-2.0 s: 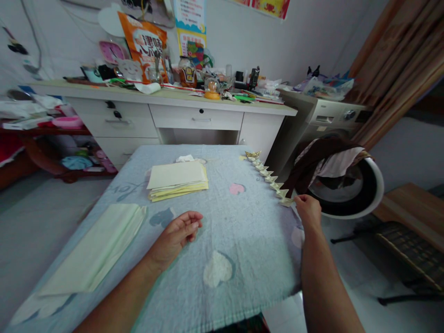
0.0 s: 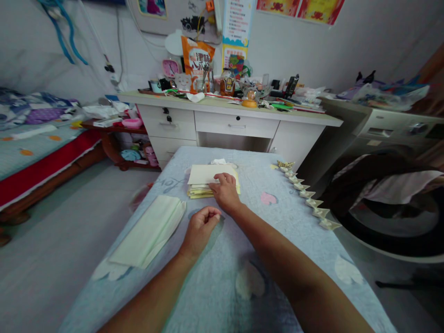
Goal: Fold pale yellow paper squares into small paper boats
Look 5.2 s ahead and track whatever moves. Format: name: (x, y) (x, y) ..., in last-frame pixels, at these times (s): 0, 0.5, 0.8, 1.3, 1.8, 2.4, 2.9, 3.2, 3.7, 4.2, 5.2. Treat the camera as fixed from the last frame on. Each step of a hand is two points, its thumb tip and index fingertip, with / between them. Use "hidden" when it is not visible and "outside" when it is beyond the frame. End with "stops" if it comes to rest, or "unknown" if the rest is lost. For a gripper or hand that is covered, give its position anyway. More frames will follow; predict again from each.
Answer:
pale yellow paper square: (212, 174) (212, 174) (212, 175) (213, 176) (213, 176) (234, 197) (234, 221) (235, 225) stops
left hand: (220, 216)/(221, 216) (220, 216)/(221, 216) (220, 216)/(220, 216) (220, 216)/(220, 216) (218, 215)/(220, 215) (216, 210)/(210, 198) (221, 216)/(212, 198) (220, 219)/(221, 212) (221, 224)/(223, 217) (208, 240)/(231, 227) (226, 230)/(219, 200)
right hand: (212, 189)/(209, 188) (210, 188)/(210, 189) (210, 188)/(211, 192) (211, 187)/(212, 189) (215, 185)/(214, 184) (247, 190)/(250, 192) (253, 210)/(253, 202) (255, 227)/(247, 211) (250, 233)/(241, 219) (252, 236)/(241, 228) (253, 225)/(251, 225)

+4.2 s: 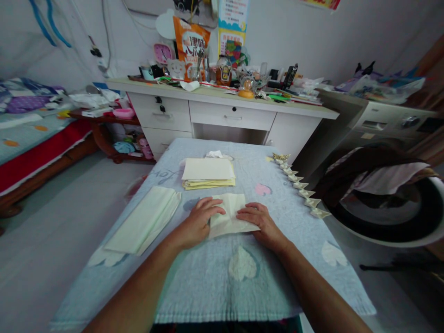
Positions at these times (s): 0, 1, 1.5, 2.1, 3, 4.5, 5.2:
left hand: (203, 229)/(226, 216) (220, 219)/(214, 191) (218, 220)/(223, 209) (230, 230)/(239, 222) (228, 231)/(237, 221) (228, 231)/(236, 220) (219, 230)/(227, 214)
right hand: (246, 225)/(235, 217) (247, 215)/(245, 214) (246, 217)/(249, 200) (245, 216)/(248, 201) (245, 215)/(248, 201) (240, 220)/(237, 221) (240, 225)/(247, 213)

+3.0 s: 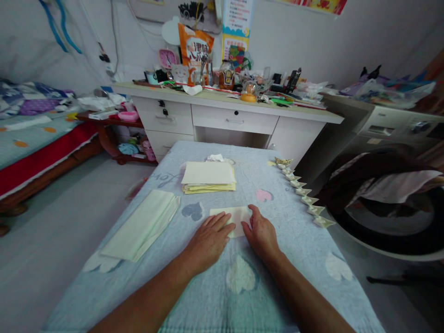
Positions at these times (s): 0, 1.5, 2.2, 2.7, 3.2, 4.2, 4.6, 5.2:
pale yellow paper square: (231, 221) (229, 220) (230, 221) (230, 221) (230, 221) (236, 207) (229, 209) (230, 212)
left hand: (227, 238)/(236, 227) (226, 238)/(235, 227) (218, 237)/(227, 220) (214, 237)/(221, 211) (215, 235)/(220, 200) (225, 218)/(212, 197) (221, 214)/(204, 192) (220, 216)/(213, 194)
right hand: (245, 222)/(249, 207) (240, 226)/(236, 228) (240, 232)/(247, 220) (247, 218)/(250, 206) (245, 219)/(245, 215) (243, 220)/(242, 213) (250, 217)/(254, 201) (240, 236)/(229, 226)

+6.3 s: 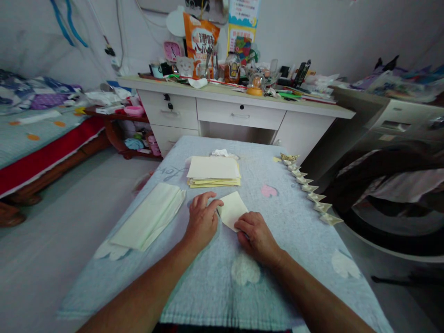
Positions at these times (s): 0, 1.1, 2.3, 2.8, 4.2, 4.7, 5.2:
pale yellow paper square: (232, 211) (231, 210) (232, 210) (233, 208) (233, 211) (233, 205) (234, 199)
left hand: (212, 214)/(223, 205) (227, 220)/(226, 224) (224, 221)/(229, 220) (226, 222)/(236, 218) (225, 223)/(227, 193) (226, 209)/(222, 191) (227, 205)/(218, 188)
right hand: (240, 233)/(235, 233) (243, 222)/(246, 228) (244, 222)/(246, 223) (238, 222)/(243, 219) (244, 228)/(249, 214) (248, 217)/(260, 193) (246, 213)/(263, 192)

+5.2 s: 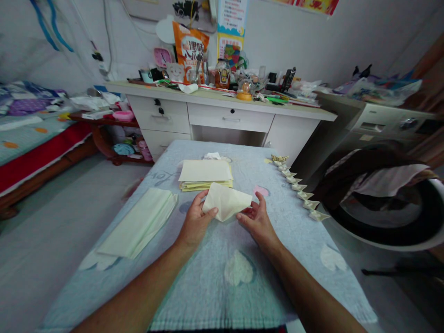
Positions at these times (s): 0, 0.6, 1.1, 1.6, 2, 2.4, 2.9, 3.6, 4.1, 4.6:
pale yellow paper square: (226, 201) (234, 207) (233, 212) (228, 218) (227, 217) stops
left hand: (219, 207)/(210, 191) (216, 221)/(223, 198) (219, 227)/(228, 227) (224, 236)/(231, 237) (224, 232)/(225, 235) (225, 226)/(223, 233) (224, 225)/(219, 225) (223, 225)/(220, 224) (221, 224)/(220, 224) (218, 229)/(217, 225)
right hand: (237, 214)/(254, 193) (243, 210)/(255, 193) (239, 214)/(253, 191) (233, 222)/(239, 195) (234, 225)/(232, 225) (237, 236)/(234, 232) (233, 233)/(234, 229) (233, 233)/(229, 228) (227, 231)/(229, 225) (222, 229)/(228, 225)

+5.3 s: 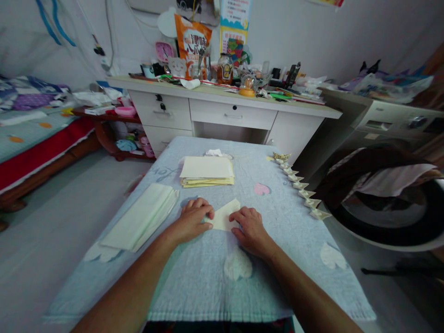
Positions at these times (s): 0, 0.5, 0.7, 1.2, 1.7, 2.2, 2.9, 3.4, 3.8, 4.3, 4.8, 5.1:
pale yellow paper square: (224, 216) (227, 216) (227, 218) (225, 208) (225, 211) (223, 226) (228, 220) stops
left hand: (208, 226)/(212, 220) (222, 223)/(219, 208) (222, 226)/(220, 212) (225, 220)/(225, 204) (231, 219)/(229, 208) (221, 209)/(218, 201) (217, 210)/(222, 210) (218, 219)/(227, 215) (219, 224)/(230, 222) (223, 237)/(230, 227) (222, 237)/(230, 227) (223, 233)/(230, 226)
right hand: (235, 230)/(229, 221) (239, 224)/(234, 221) (240, 218)/(242, 209) (236, 218)/(238, 214) (239, 210)/(238, 215) (233, 218)/(234, 217) (235, 215)/(240, 203) (235, 219)/(234, 214) (235, 223)/(231, 223) (230, 240)/(232, 225) (230, 237)/(232, 226) (230, 235)/(232, 226)

